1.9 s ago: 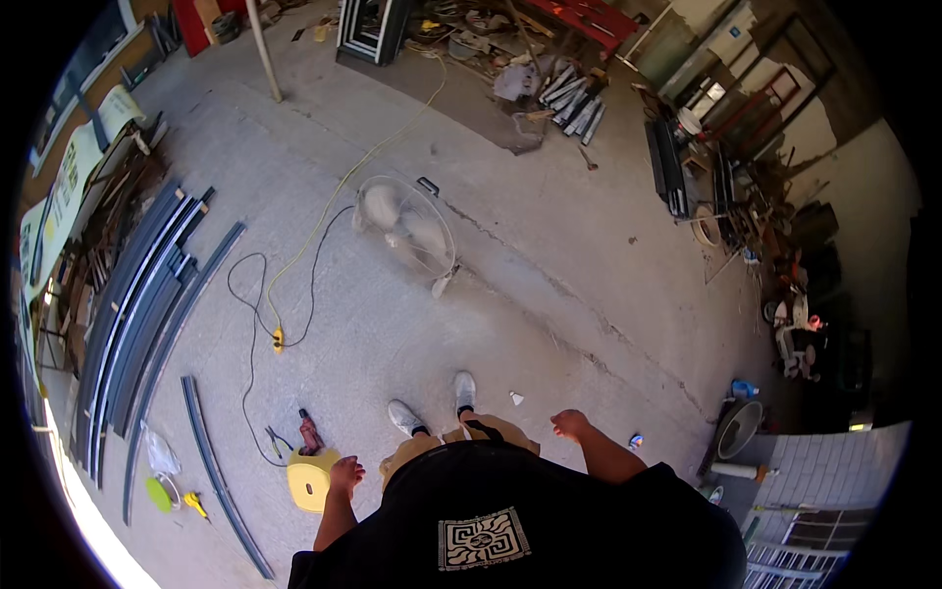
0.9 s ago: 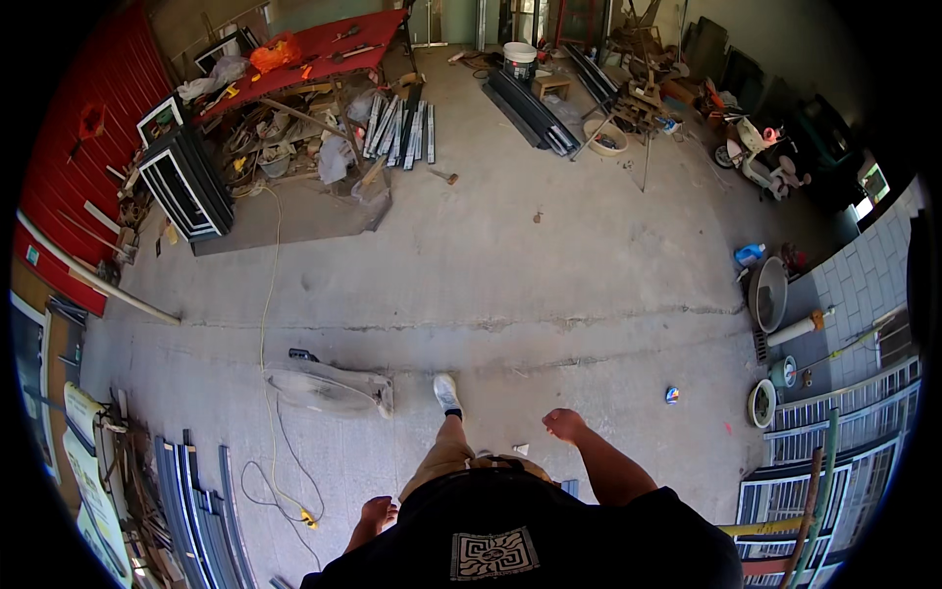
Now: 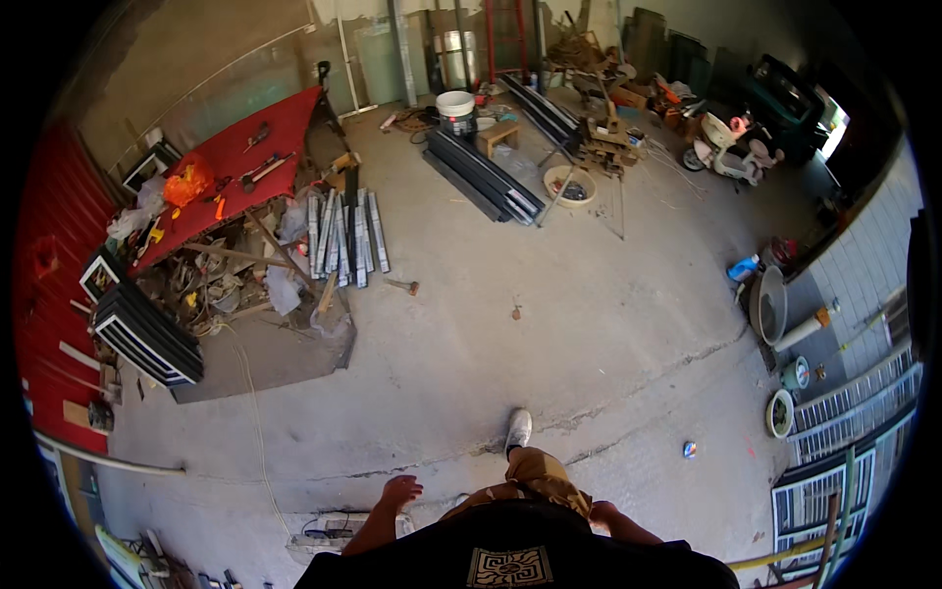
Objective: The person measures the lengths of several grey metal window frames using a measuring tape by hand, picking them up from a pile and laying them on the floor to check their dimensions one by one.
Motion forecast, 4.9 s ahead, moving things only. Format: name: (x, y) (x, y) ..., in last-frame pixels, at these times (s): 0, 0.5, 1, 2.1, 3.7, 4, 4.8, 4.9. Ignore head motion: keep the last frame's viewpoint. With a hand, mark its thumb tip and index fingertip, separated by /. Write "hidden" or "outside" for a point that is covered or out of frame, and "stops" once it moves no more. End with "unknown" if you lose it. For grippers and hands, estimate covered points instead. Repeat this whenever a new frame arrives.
yellow tape measure: (175, 214) (175, 214) (175, 214) (175, 214) (175, 214) (184, 206) (230, 176) (250, 168)
left hand: (410, 473)/(417, 475) (445, 467)/(445, 468) (455, 389)/(456, 397) (414, 420)/(419, 423) (195, 222)/(194, 221) (199, 206)/(195, 206) (238, 187)/(241, 185) (262, 183)/(269, 178)
right hand: (581, 517)/(583, 514) (604, 336)/(603, 340) (617, 371)/(622, 371) (464, 249)/(471, 253) (287, 245)/(291, 247) (251, 224)/(257, 231) (301, 236)/(308, 243) (301, 226)/(308, 233)

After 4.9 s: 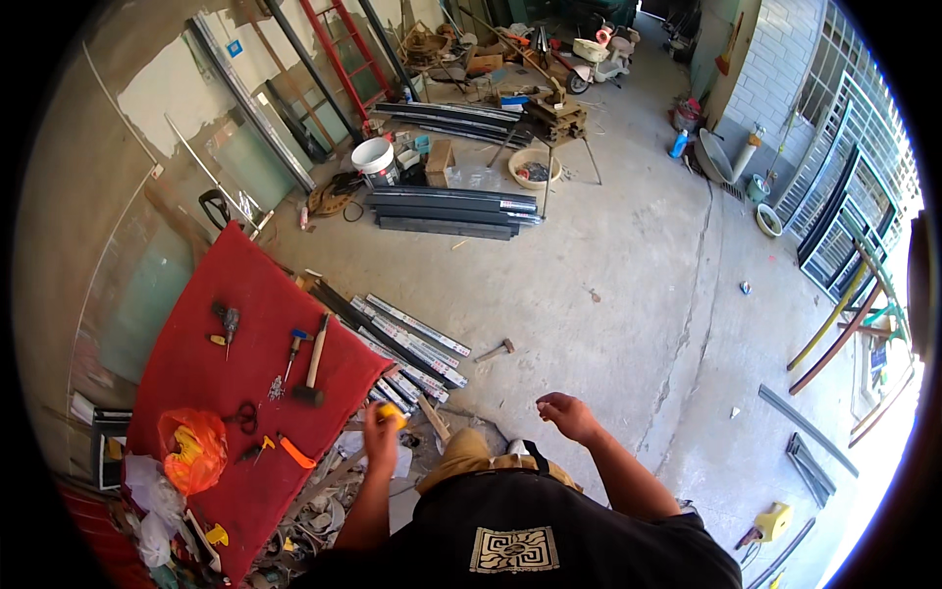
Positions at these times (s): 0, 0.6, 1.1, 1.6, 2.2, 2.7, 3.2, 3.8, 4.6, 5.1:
yellow tape measure: (390, 415) (621, 300) (671, 211) (722, 153) (707, 115) (696, 80) (669, 60) (631, 48) (581, 30) (550, 27)
left hand: (390, 415)/(382, 402) (622, 310)/(626, 294) (663, 215)/(664, 211) (572, 78)/(563, 74) (643, 79)/(647, 84) (624, 61)/(627, 65) (612, 51)/(616, 56) (596, 80)/(596, 84) (558, 54)/(557, 57) (609, 81)/(609, 78)
right hand: (542, 405)/(541, 404) (626, 295)/(612, 294) (668, 218)/(659, 220) (708, 183)/(710, 195) (704, 139)/(707, 148) (693, 100)/(697, 105) (668, 75)/(670, 79) (623, 49)/(626, 51) (572, 32)/(575, 34) (542, 29)/(543, 29)

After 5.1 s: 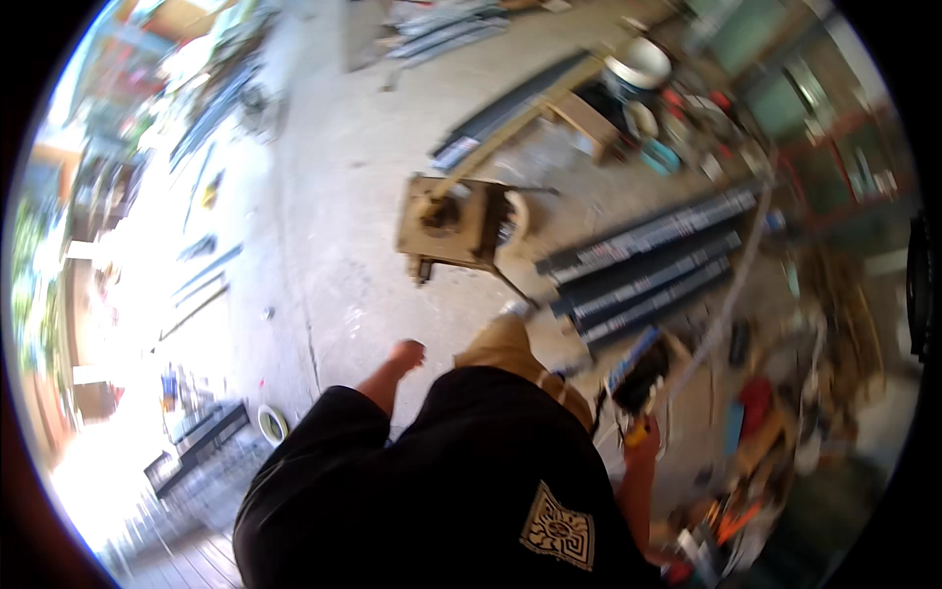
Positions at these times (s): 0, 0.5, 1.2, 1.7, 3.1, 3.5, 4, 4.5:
yellow tape measure: (636, 433) (672, 384) (646, 380) (646, 381) (631, 383) (650, 384) (652, 361) (652, 378)
left hand: (421, 344)/(424, 352) (478, 352)/(481, 353) (473, 340)/(467, 345) (480, 339)/(474, 341) (464, 305)/(467, 309) (479, 332)/(480, 334) stops
right hand: (651, 413)/(646, 415) (667, 376)/(675, 365) (657, 354)/(649, 360) (659, 357)/(650, 363) (647, 366)/(638, 368) (664, 361)/(655, 366) (662, 336)/(656, 339) (664, 354)/(656, 361)

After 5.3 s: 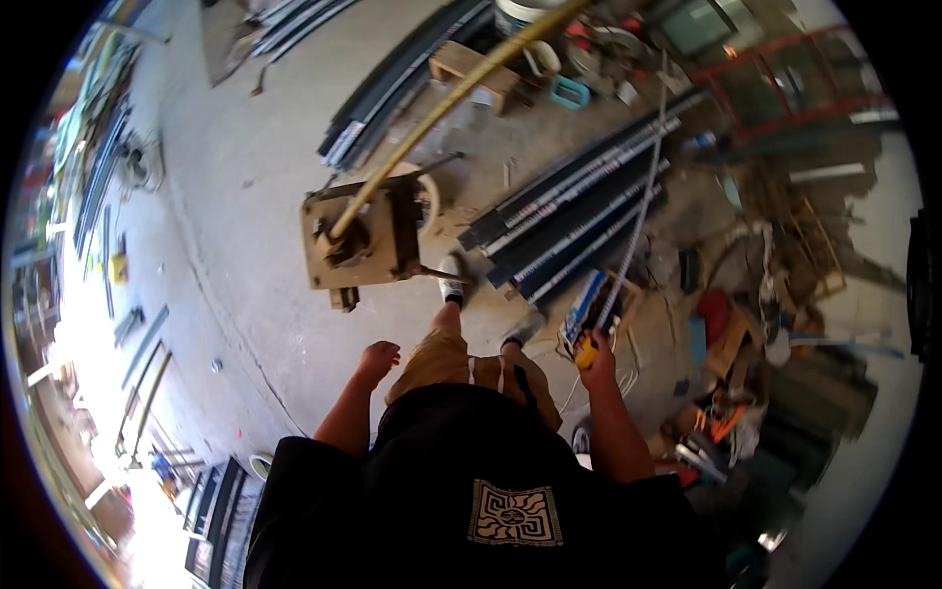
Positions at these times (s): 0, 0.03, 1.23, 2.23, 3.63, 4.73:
yellow tape measure: (584, 352) (580, 347) (522, 343) (550, 313) (555, 276) (550, 279)
bundle of grey metal window frame profiles: (577, 172) (577, 172) (577, 172) (596, 159) (599, 181) (596, 182)
left hand: (392, 348)/(396, 351) (392, 344)/(396, 348) (508, 207)/(497, 177) (490, 249)/(477, 224) (501, 289)/(484, 264) (502, 291)/(485, 267)
right hand: (585, 315)/(577, 321) (583, 317)/(575, 322) (530, 331)/(521, 333) (562, 296)/(553, 298) (566, 258)/(559, 261) (561, 262)/(554, 264)

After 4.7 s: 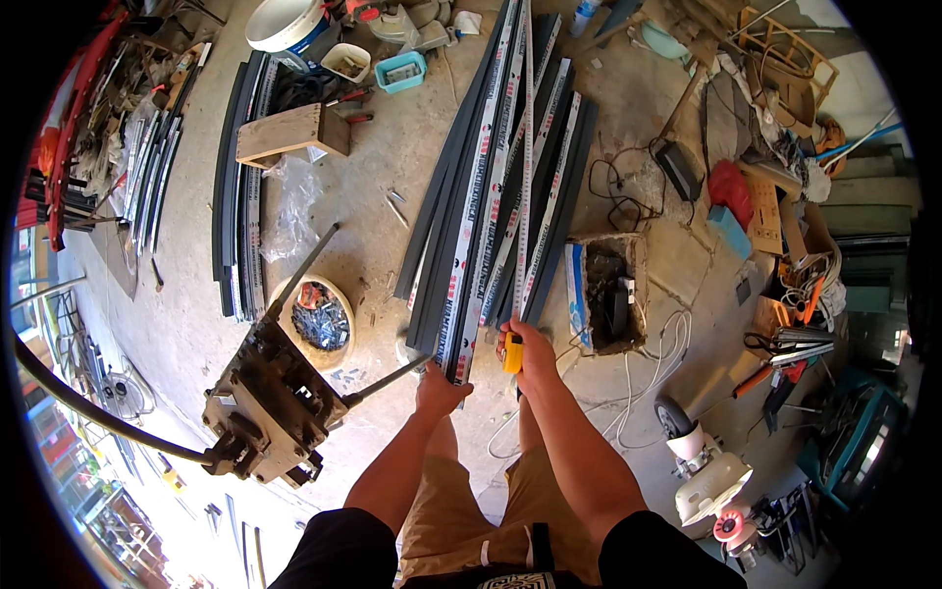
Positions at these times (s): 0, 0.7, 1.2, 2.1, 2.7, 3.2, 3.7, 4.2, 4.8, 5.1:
yellow tape measure: (512, 352) (481, 428) (473, 431) (490, 430) (523, 436) (517, 434) (519, 435) (516, 439) (561, 422) (553, 411)
bundle of grey metal window frame profiles: (473, 191) (470, 262) (472, 275) (488, 281) (502, 285) (505, 281) (515, 277) (502, 275) (489, 267) (496, 261)
left hand: (470, 386)/(436, 365) (475, 376)/(449, 360) (468, 375)/(452, 359) (488, 373)/(463, 350) (476, 366)/(474, 366) (504, 377)/(489, 364) (519, 382)/(478, 361) (507, 389)/(467, 357) (494, 386)/(464, 354) (496, 386)/(456, 353)
right hand: (516, 318)/(507, 327) (485, 391)/(477, 403) (478, 397)/(467, 404) (494, 396)/(481, 405) (522, 404)/(513, 411) (521, 399)/(510, 405) (521, 407)/(520, 388) (521, 412)/(517, 399) (566, 384)/(553, 382) (559, 375)/(545, 373)

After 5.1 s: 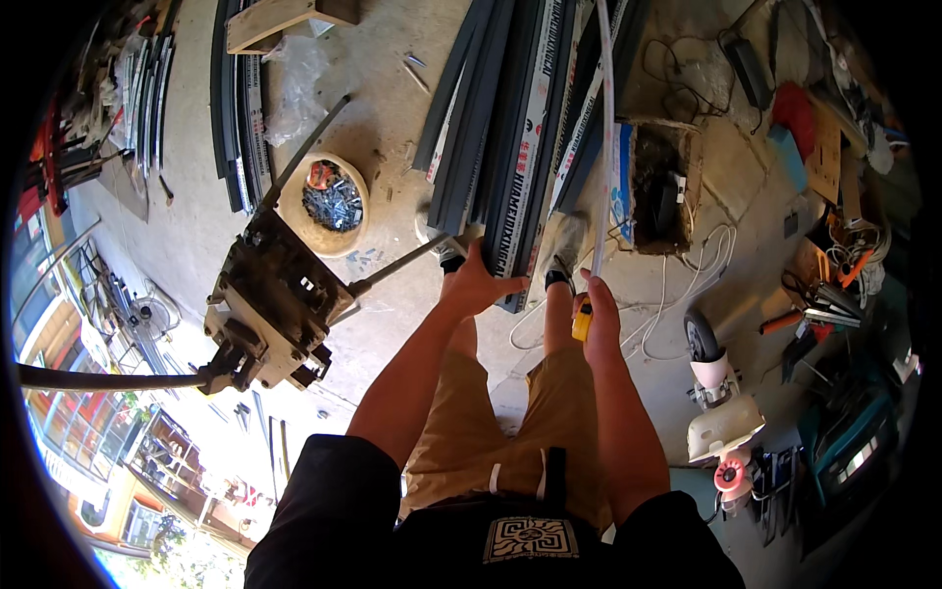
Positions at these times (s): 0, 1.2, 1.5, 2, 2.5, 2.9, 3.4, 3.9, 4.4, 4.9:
yellow tape measure: (583, 320) (594, 229) (582, 231) (592, 227) (570, 222) (565, 234) (508, 333) (559, 386) (595, 260) (490, 295)
bundle of grey metal window frame profiles: (530, 133) (570, 78) (562, 71) (561, 93) (536, 101) (527, 96) (446, 79) (403, 96) (417, 38) (417, 40)
left hand: (521, 281)/(478, 237) (571, 291)/(524, 251) (561, 291)/(516, 250) (494, 212)/(468, 193) (509, 185)/(482, 165) (490, 188)/(471, 166) (374, 246)/(378, 215) (272, 373)/(328, 317) (302, 189)/(359, 201) (330, 191)/(326, 165)
right hand: (595, 278)/(579, 272) (555, 203)/(575, 208) (543, 208)/(570, 215) (548, 207)/(562, 207) (531, 203)/(539, 196) (519, 211)/(526, 208) (422, 307)/(456, 299) (419, 361)/(442, 318) (462, 121)/(497, 223) (385, 234)/(414, 258)

